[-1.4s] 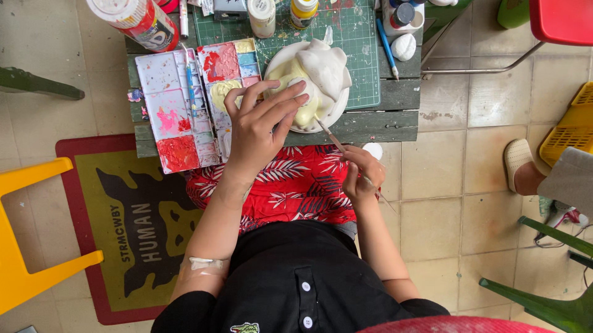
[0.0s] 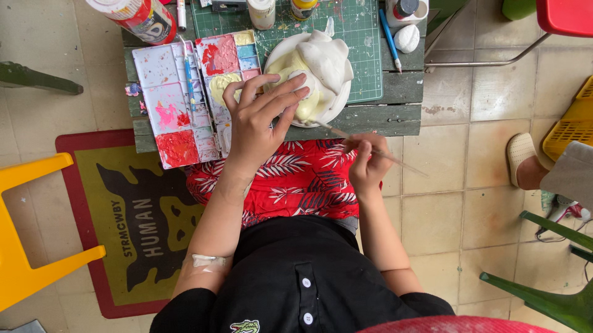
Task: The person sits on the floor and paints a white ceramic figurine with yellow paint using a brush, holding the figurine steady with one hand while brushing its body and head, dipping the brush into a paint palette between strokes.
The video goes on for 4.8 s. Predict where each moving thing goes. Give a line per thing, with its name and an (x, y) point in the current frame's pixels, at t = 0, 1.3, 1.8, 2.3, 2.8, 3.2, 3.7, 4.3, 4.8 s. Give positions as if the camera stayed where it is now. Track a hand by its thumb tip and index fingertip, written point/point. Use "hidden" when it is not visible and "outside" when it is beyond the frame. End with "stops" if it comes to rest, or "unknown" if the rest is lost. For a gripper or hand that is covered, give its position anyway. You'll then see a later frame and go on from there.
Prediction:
long thin wooden paintbrush: (371, 149) (357, 166) (357, 163) (354, 168) (375, 155) (374, 157) (362, 165) (358, 159) (348, 166)
right hand: (365, 139)/(358, 137) (351, 157)/(349, 152) (353, 157)/(349, 153) (349, 159)/(345, 157) (373, 149)/(366, 144) (375, 151)/(367, 147) (353, 154)/(350, 150) (353, 149)/(347, 148) (341, 154)/(337, 153)

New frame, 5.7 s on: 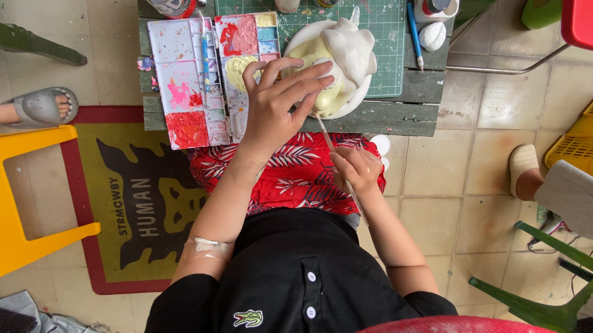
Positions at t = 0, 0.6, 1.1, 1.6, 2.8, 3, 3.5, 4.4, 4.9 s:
long thin wooden paintbrush: (341, 168) (332, 174) (348, 171) (354, 167) (364, 152) (365, 158) (372, 139) (377, 137) (379, 133)
left hand: (321, 91)/(330, 81) (320, 90)/(327, 82) (319, 90)/(327, 83) (317, 90)/(325, 82) (312, 91)/(321, 83) (312, 91)/(319, 84) (309, 90)/(318, 82) stops
right hand: (332, 162)/(334, 154) (320, 166)/(325, 159) (335, 161)/(339, 155) (342, 158)/(344, 151) (362, 152)/(359, 143) (364, 157)/(359, 144) (371, 136)/(361, 126) (379, 135)/(364, 124) (384, 132)/(369, 120)

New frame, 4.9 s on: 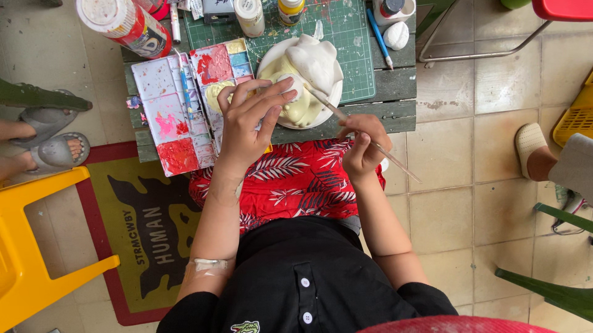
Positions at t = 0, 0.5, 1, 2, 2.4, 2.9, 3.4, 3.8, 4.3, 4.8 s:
long thin wooden paintbrush: (361, 134) (370, 142) (372, 138) (367, 157) (367, 146) (350, 162) (372, 156) (280, 138) (290, 142) (389, 142)
left hand: (283, 104)/(294, 97) (283, 105)/(293, 96) (283, 104)/(293, 96) (284, 105)/(295, 96) (285, 104)/(295, 96) (284, 105)/(294, 96) (200, 111)/(207, 92) (153, 134)/(155, 117) (175, 129)/(177, 114) (277, 117)/(276, 95)
right hand: (365, 133)/(351, 123) (366, 131)/(351, 127) (365, 126)/(354, 125) (355, 147)/(353, 140) (360, 137)/(352, 138) (344, 155)/(336, 149) (371, 154)/(371, 145) (263, 128)/(258, 122) (287, 139)/(278, 133) (400, 138)/(393, 139)

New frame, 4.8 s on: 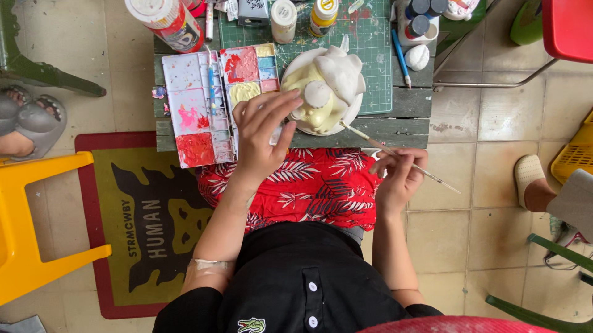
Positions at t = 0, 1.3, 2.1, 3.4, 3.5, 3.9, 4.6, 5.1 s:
long thin wooden paintbrush: (398, 157) (362, 175) (372, 171) (370, 168) (362, 165) (364, 177) (365, 157) (374, 166)
left hand: (295, 121)/(297, 101) (302, 113)/(313, 89) stops
right hand: (410, 155)/(402, 155) (361, 167)/(353, 162) (370, 162)/(360, 154) (370, 161)/(361, 154) (361, 160)/(352, 155) (363, 170)/(352, 164) (363, 150)/(363, 145) (374, 156)/(370, 154)

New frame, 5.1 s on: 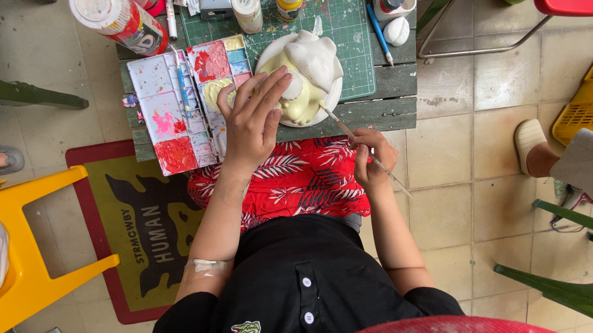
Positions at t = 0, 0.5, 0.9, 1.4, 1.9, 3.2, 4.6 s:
long thin wooden paintbrush: (365, 151) (358, 153) (353, 153) (351, 164) (374, 144) (355, 151) (354, 155)
right hand: (364, 141)/(359, 139) (353, 143)/(349, 141) (348, 144)/(343, 141) (347, 155)/(342, 154) (378, 137)/(368, 134) (355, 145)/(349, 143) (353, 151)/(347, 144)

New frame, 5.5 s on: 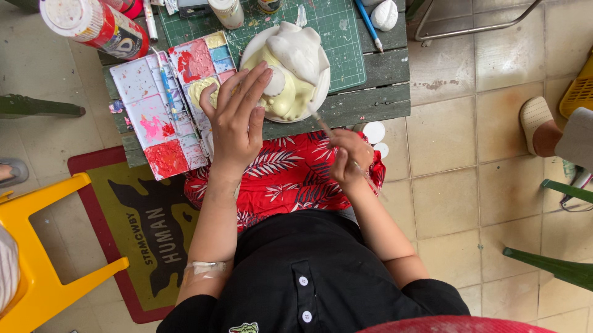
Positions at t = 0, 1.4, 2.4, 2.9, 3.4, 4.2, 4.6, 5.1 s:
long thin wooden paintbrush: (346, 152) (368, 137) (373, 132) (373, 126) (399, 133) (429, 130) (432, 135) (400, 152)
white and yellow ceramic figurine with round base: (285, 71) (286, 71) (286, 71) (287, 72) (298, 77) (312, 88) (313, 63) (316, 65)
left hand: (262, 102)/(268, 73) (266, 101)/(273, 73) (267, 100)/(274, 73) (281, 96)/(274, 73) (306, 110)/(296, 81) (334, 129)/(336, 94) (361, 68)/(333, 39) (301, 98)/(277, 37)
right hand: (343, 143)/(336, 140) (364, 126)/(358, 123) (382, 125)/(372, 124) (389, 127)/(378, 123) (407, 128)/(395, 124) (447, 122)/(428, 126) (443, 131)/(430, 127) (403, 148)/(395, 140)

